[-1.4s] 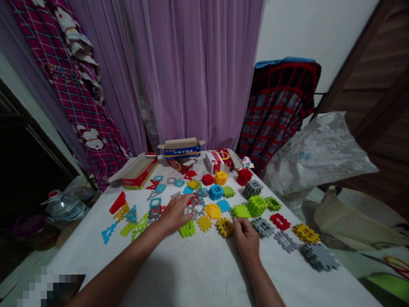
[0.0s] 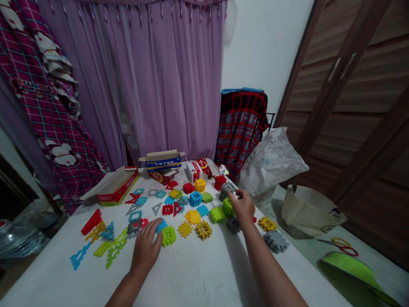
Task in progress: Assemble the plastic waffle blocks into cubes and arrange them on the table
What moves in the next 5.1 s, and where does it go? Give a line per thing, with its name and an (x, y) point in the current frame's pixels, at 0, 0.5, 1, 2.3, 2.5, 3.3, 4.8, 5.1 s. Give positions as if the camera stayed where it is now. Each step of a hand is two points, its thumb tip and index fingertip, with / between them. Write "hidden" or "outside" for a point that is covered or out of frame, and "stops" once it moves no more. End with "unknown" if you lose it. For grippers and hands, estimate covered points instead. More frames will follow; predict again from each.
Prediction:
gray square frame waffle piece: (233, 195) (234, 194) (234, 194) (235, 191) (242, 202) (241, 228) (223, 238) (221, 235)
left hand: (160, 231)/(163, 220) (157, 237)/(160, 225) stops
right hand: (229, 191)/(235, 192) (228, 190)/(233, 191) (229, 190)/(234, 190) (231, 190)/(237, 187) (238, 203)/(245, 200) (240, 232)/(244, 223) (227, 247)/(231, 235) (223, 245)/(229, 235)

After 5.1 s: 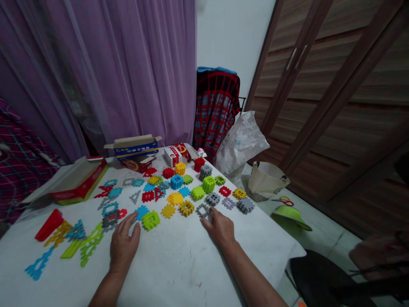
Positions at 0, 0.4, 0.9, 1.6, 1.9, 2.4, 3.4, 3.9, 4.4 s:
gray four-hole waffle square: (111, 220) (111, 220) (111, 220) (106, 222) (138, 217) (178, 223) (202, 210) stops
left hand: (136, 223)/(138, 214) (135, 224)/(137, 215) (93, 240)/(95, 230) (108, 222)/(108, 221) (132, 214)/(136, 219) (174, 227)/(175, 231) (153, 220)/(155, 222) (128, 229)/(135, 213) (138, 233)/(145, 209)
right hand: (204, 218)/(209, 209) (202, 217)/(208, 210) (207, 217)/(210, 214) (208, 217)/(210, 215) (209, 217)/(210, 214) (188, 234)/(190, 221) (203, 215)/(208, 215) stops

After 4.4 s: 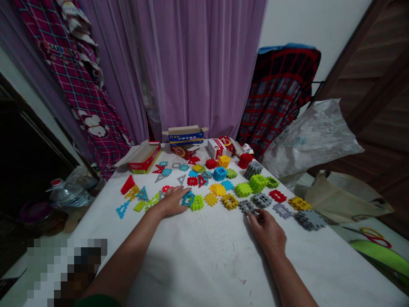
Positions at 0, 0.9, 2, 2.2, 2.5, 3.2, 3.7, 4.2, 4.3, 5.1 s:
blue square frame waffle piece: (187, 200) (212, 207) (210, 204) (186, 193) (191, 185) (201, 190) stops
red triangular waffle piece: (202, 181) (202, 181) (202, 181) (202, 181) (202, 181) (202, 181) (202, 181) (200, 177) (199, 176) (167, 176)
left hand: (184, 208)/(190, 190) (208, 201)/(210, 209) (205, 204)/(202, 206) (183, 191)/(183, 191) (187, 184)/(185, 183) (200, 185)/(194, 189) (197, 189)/(194, 189) (202, 182)/(198, 173) (200, 180)/(198, 173) (186, 183)/(186, 176)
right hand: (250, 213)/(254, 213) (231, 219)/(232, 210) (217, 218)/(220, 213) (224, 218)/(223, 216) (228, 216)/(225, 218) (229, 214)/(226, 217) stops

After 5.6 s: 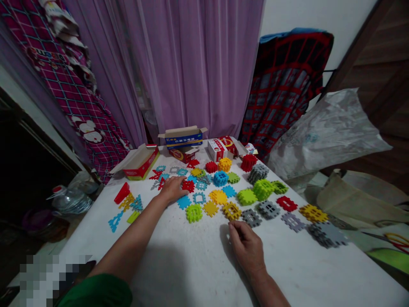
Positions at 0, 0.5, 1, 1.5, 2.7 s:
red four-hole waffle square: (188, 185) (214, 205) (234, 212) (232, 214) (228, 212)
left hand: (188, 192)/(187, 178) (209, 211)/(217, 191) (225, 219)/(230, 202) (228, 216)/(223, 207) (224, 213)/(218, 218)
right hand: (231, 226)/(229, 228) (230, 222)/(228, 217) (243, 216)/(238, 222) (240, 215)/(235, 218) (229, 224)/(235, 213)

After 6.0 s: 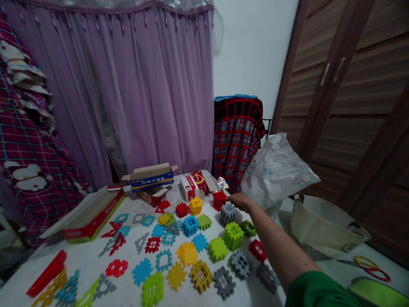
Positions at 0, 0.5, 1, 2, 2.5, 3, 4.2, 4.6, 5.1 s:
red four-hole waffle square: (153, 245) (153, 245) (154, 248) (170, 252) (187, 246) (219, 210) (220, 199) stops

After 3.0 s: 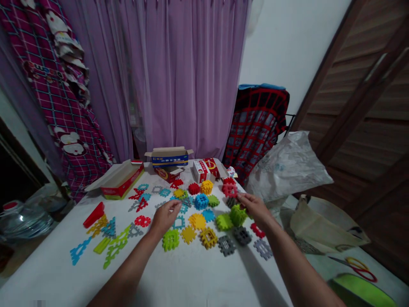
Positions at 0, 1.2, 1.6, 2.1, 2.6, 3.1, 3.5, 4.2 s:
left hand: (180, 206)/(181, 207) (166, 217)/(167, 218) (166, 216)/(167, 218) (161, 224)/(164, 225) (142, 230)/(140, 219) (150, 225)/(147, 222) (151, 227)/(147, 222) (130, 212)/(127, 208)
right hand: (234, 194)/(234, 200) (235, 179)/(237, 179) (241, 180)/(242, 184) (190, 237)/(189, 239) (181, 259)/(179, 257) stops

